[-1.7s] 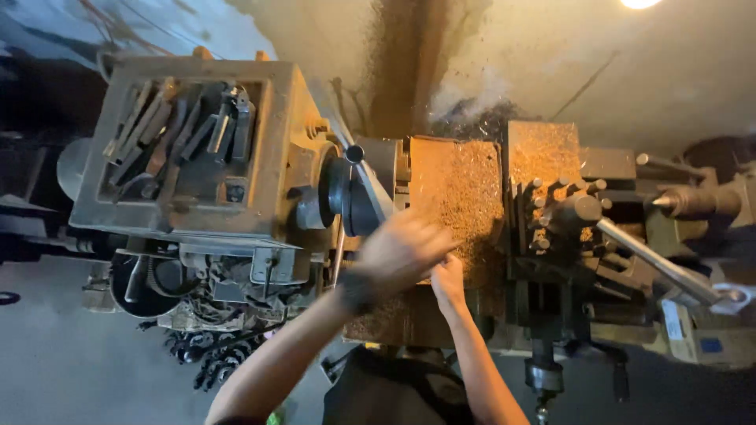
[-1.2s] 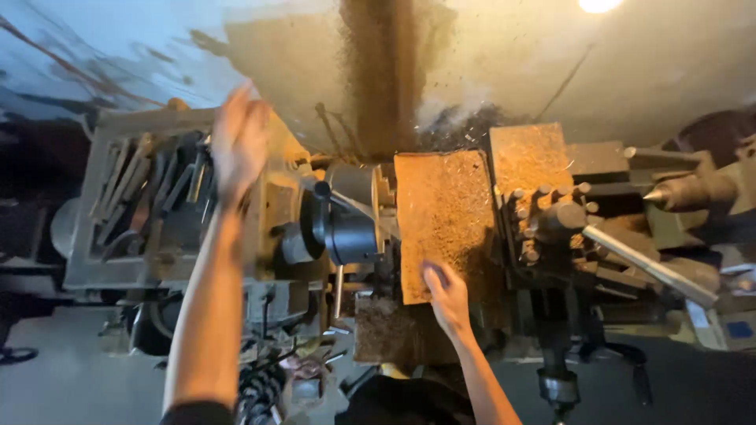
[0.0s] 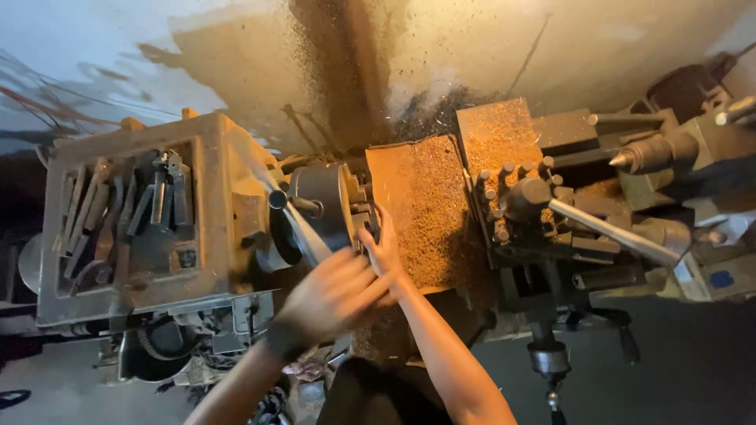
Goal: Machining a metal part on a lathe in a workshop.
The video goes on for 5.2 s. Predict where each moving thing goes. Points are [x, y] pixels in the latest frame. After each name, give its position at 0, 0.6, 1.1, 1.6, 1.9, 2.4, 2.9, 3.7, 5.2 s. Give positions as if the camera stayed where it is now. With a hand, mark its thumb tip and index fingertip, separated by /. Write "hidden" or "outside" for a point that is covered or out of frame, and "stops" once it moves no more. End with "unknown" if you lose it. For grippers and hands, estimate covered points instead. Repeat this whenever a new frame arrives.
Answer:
T-handle chuck key: [278, 199] [283, 186] [252, 204] [245, 221] [257, 228] stops
short steel shaft: [158, 197] [158, 197] [158, 197] [158, 197] [158, 197] [166, 184] [112, 154] [310, 373] [324, 374]
small metal ring nut: [161, 161] [161, 161] [161, 161] [161, 161] [161, 161] [161, 161] [116, 143] [322, 366] [340, 364]
left hand: [377, 281]/[370, 261] [249, 113]/[232, 100] [256, 272]/[252, 259] [166, 147]/[169, 136] [93, 235]/[88, 233] [149, 200]/[144, 202] [91, 160]/[106, 179] [294, 396]/[293, 373] [310, 398]/[307, 378]
right hand: [359, 235]/[375, 209] [364, 227]/[380, 208] [361, 234]/[378, 214] [363, 229]/[381, 206] [366, 221]/[388, 204] unknown

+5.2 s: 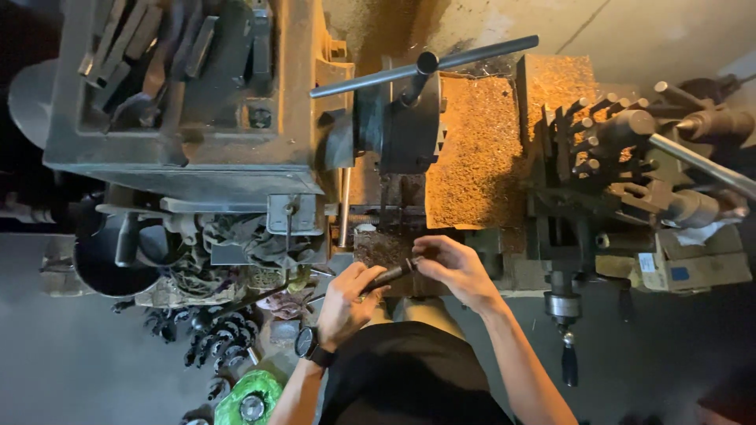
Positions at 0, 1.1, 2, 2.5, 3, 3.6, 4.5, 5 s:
T-handle chuck key: [426, 63] [426, 63] [426, 63] [426, 63] [426, 63] [426, 63] [426, 63] [368, 85]
short steel shaft: [385, 277] [383, 276] [298, 331] [307, 289] [452, 232] [493, 205] [479, 192] [460, 159]
small metal ring nut: [411, 264] [407, 265] [261, 137] [213, 97] stops
left hand: [380, 292]/[383, 270] [383, 286]/[383, 268] [305, 339]/[307, 337] [309, 302]/[328, 304] [444, 249]/[438, 240] [455, 214]/[480, 236] [467, 202]/[472, 179] [288, 78]/[288, 62]
right hand: [423, 269]/[416, 251] [418, 261]/[414, 259] [247, 142]/[245, 144] [258, 168]/[250, 151] [442, 228]/[437, 232] [497, 201]/[477, 205] [488, 199]/[475, 198] [482, 175]/[473, 174]

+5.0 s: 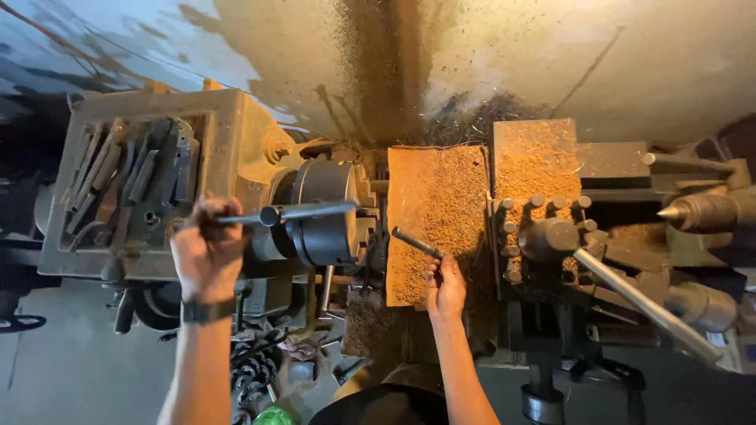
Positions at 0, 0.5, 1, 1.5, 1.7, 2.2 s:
T-handle chuck key: [269, 216] [267, 199] [274, 203] [265, 198] [249, 201] [268, 200]
short steel shaft: [419, 244] [429, 257] [433, 268] [426, 235] [415, 226] [391, 212]
left hand: [200, 213]/[203, 198] [355, 175]/[348, 167] [184, 212]/[209, 205] [283, 315]/[280, 307] [251, 280]/[261, 268] [261, 265]/[265, 244]
right hand: [450, 257]/[441, 254] [462, 271]/[453, 267] [470, 284]/[462, 281] [459, 248]/[454, 246] [447, 238]/[442, 234] [413, 211]/[410, 205]

